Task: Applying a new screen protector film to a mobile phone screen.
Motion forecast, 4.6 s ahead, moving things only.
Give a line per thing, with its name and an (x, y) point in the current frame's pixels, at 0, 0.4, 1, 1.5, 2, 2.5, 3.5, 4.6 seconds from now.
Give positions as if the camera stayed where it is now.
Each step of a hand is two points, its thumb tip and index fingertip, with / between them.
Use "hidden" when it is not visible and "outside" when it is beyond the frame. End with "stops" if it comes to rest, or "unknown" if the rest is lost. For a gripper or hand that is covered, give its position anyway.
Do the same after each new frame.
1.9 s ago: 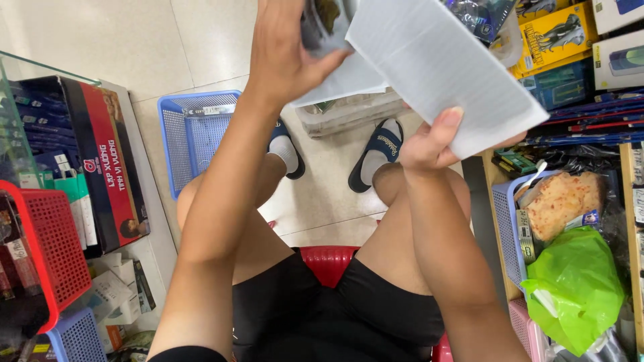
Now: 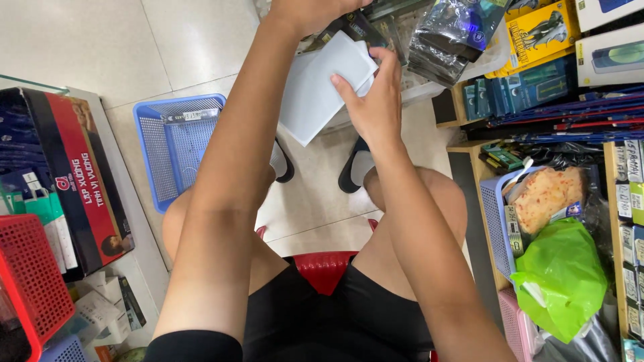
white protector sleeve: (327, 86) (343, 81) (270, 193) (293, 183) (287, 159) (294, 165) (224, 110) (286, 131)
black glass screen protector: hidden hidden (289, 159) (321, 162) (425, 114) (320, 178) (258, 133) (311, 162)
right hand: (334, 76)/(374, 48) (373, 63)/(394, 50) (305, 169)/(314, 165) (318, 159)/(329, 151) (494, 101)/(479, 87) (355, 126)/(361, 111) (265, 244)/(238, 206) (309, 135)/(308, 86)

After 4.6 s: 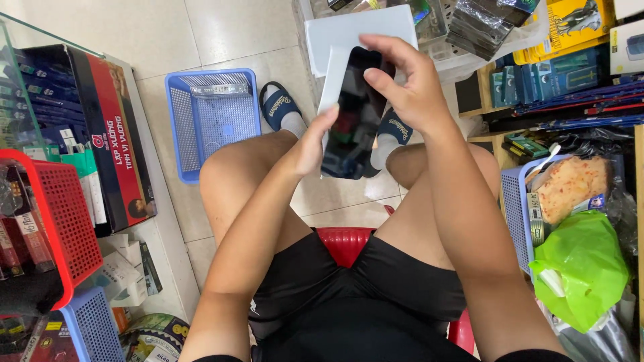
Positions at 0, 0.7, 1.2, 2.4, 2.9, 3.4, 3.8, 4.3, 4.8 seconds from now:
white protector sleeve: (335, 80) (332, 105) (335, 123) (368, 87) (469, 12) outside (445, 20) (438, 23) (431, 28)
black glass screen protector: (357, 113) (435, 68) (422, 73) hidden hidden hidden hidden hidden hidden
black and silver screen protector box: outside outside outside outside outside outside outside (334, 2) (349, 10)
left hand: (329, 102)/(368, 118) (335, 98)/(332, 91) (345, 114)/(334, 107) (352, 62)/(357, 58) outside unknown
right hand: (364, 77)/(366, 31) (485, 49)/(495, 38) (480, 62)/(498, 42) (379, 84)/(392, 60) (512, 22)/(521, 24) (541, 36)/(570, 29) (487, 42)/(510, 39) (474, 38)/(494, 36) (444, 49)/(477, 29)

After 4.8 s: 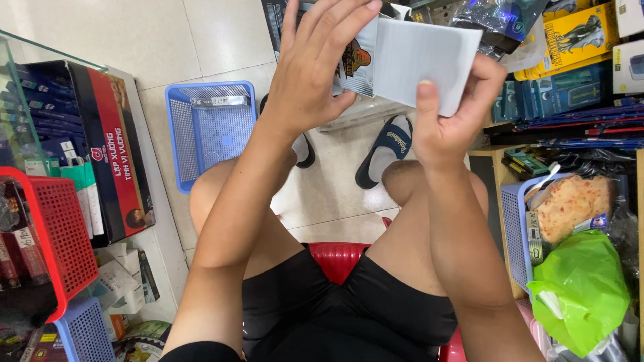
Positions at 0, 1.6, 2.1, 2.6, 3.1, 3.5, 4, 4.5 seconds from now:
white protector sleeve: hidden (362, 63) (360, 73) (312, 165) (315, 157) (305, 109) (324, 138) (257, 94)
black glass screen protector: hidden hidden hidden hidden (373, 114) (397, 118) (357, 144) (295, 113)
black and silver screen protector box: (327, 45) hidden (314, 24) stops
right hand: (424, 85)/(460, 64) (395, 59)/(414, 52) (411, 53)/(425, 43) (350, 126)/(350, 134) (408, 99)/(418, 96) (463, 75)/(463, 59) (393, 90)/(397, 78) (303, 212)/(289, 178)

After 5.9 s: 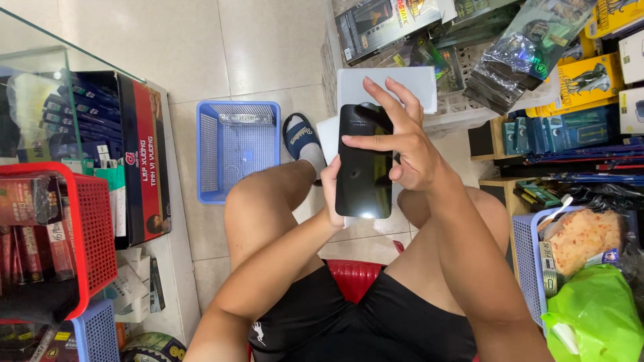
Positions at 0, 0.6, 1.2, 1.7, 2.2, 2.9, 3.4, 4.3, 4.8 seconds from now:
white protector sleeve: (328, 139) (378, 160) (375, 153) (368, 156) (371, 152) (368, 145) (363, 157) (364, 150) (459, 86)
black glass screen protector: (365, 161) (405, 165) (498, 124) (483, 120) (474, 129) (451, 129) (447, 118) hidden hidden
black and silver screen protector box: (387, 24) (387, 24) (387, 24) (387, 24) (387, 24) (387, 24) (387, 24) (387, 24) (420, 19)
left hand: (335, 154)/(378, 154) (389, 183)/(403, 163) (366, 156)/(369, 147) (367, 145)/(366, 127) (370, 154)/(368, 144) (371, 151)/(369, 144) (371, 142)/(369, 134) (362, 135)/(362, 127) (409, 31)/outside
right hand: (397, 172)/(348, 137) (418, 133)/(417, 127) (563, 127)/(578, 100) (552, 122)/(551, 108) (544, 130)/(541, 116) (522, 136)/(523, 123) (498, 100)/(505, 98) (373, 159)/(379, 125) (492, 90)/(502, 88)

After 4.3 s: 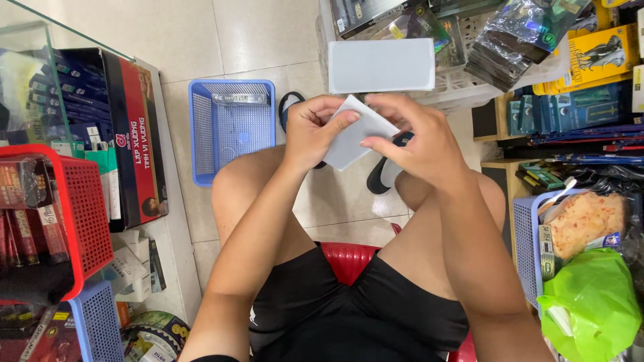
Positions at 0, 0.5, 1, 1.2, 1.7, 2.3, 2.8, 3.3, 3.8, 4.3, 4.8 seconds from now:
white protector sleeve: (357, 133) (459, 62) (537, 35) (527, 52) (428, 90) (392, 79) hidden hidden hidden hidden hidden
white protector sleeve: (381, 65) (381, 65) (381, 65) (381, 65) (381, 65) (381, 65) (384, 64) (417, 60) (382, 101) (361, 148) (351, 119)
black glass screen protector: hidden hidden hidden hidden hidden hidden hidden hidden hidden (390, 130) (502, 115)
black and silver screen protector box: (367, 13) outside outside outside (325, 71) (359, 76) (398, 16) outside (376, 14) stops
left hand: (355, 117)/(356, 108) (407, 3)/outside unknown
right hand: (366, 142)/(372, 106) (494, 66)/(505, 64) (562, 63)/(577, 68) (558, 89)/(621, 81) (453, 104)/(484, 98) (437, 83)/(455, 61) (399, 73)/(440, 50) (449, 58)/(466, 58) (417, 82)/(435, 73) (390, 130)/(407, 123) (600, 111)/(587, 96)

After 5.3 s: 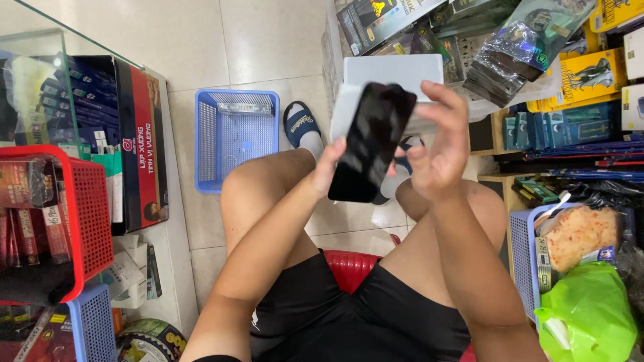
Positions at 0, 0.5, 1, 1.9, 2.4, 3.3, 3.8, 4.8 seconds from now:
white protector sleeve: (344, 116) (298, 90) (308, 88) (340, 97) (352, 118) (362, 144) (365, 131) (363, 132)
black glass screen protector: (371, 143) (332, 123) (338, 124) (354, 136) (381, 130) (481, 92) (458, 106) hidden
left hand: (341, 142)/(394, 142) (301, 110)/(352, 88) (310, 112)/(343, 108) (334, 113)/(378, 118) (364, 124)/(370, 116) (361, 123)/(366, 123) (366, 132)/(364, 127) (365, 128)/(366, 119)
right hand: (407, 144)/(420, 114) (322, 217)/(306, 183) (341, 205)/(311, 171) (385, 140)/(349, 108) (394, 123)/(396, 110) (539, 96)/(559, 74) (514, 101)/(531, 85) (370, 143)/(380, 107)

